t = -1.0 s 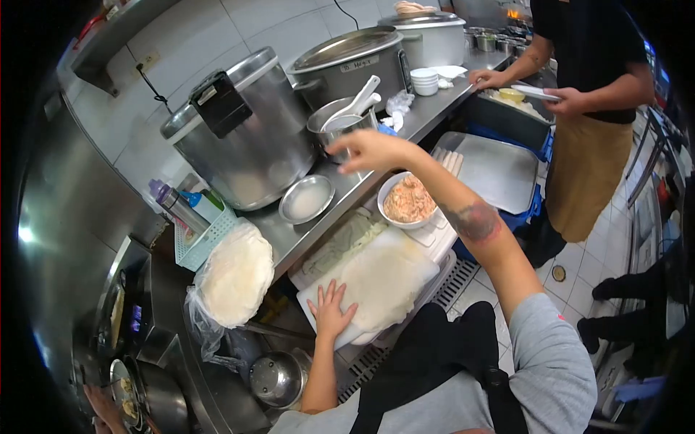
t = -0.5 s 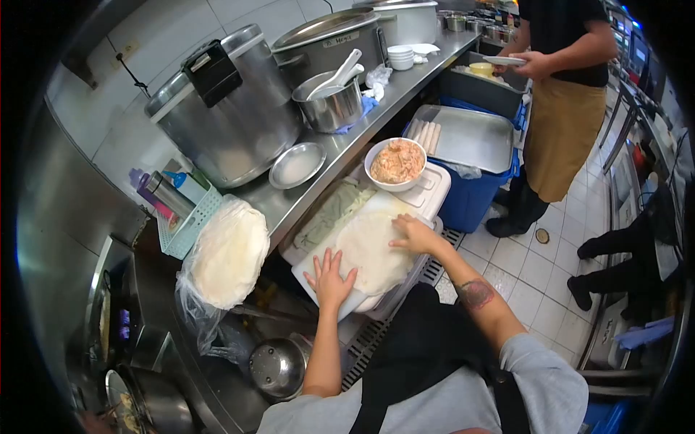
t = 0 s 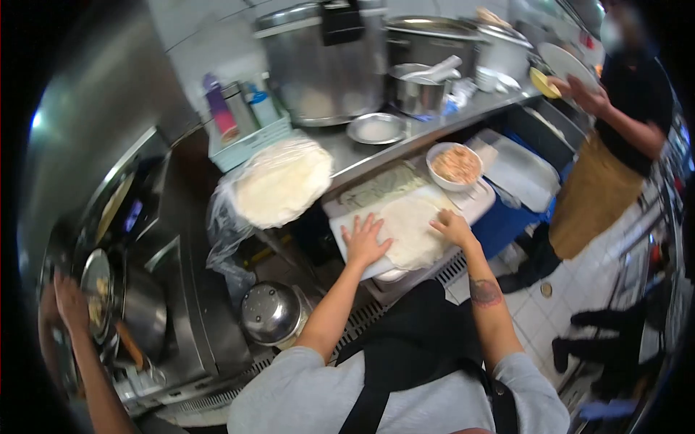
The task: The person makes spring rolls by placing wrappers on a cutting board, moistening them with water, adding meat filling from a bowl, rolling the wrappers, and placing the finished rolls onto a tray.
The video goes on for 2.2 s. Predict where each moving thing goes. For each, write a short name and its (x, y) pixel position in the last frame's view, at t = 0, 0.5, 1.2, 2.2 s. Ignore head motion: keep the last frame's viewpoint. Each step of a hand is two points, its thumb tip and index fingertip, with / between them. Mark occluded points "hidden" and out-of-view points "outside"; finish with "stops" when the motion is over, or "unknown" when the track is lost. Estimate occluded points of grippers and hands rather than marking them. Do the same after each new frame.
left hand: (390, 241)/(380, 220) (390, 246)/(385, 233) (376, 286)/(366, 254) (365, 280)/(365, 256)
right hand: (430, 223)/(441, 221) (431, 225)/(440, 219) (452, 246)/(456, 243) (473, 292)/(474, 292)

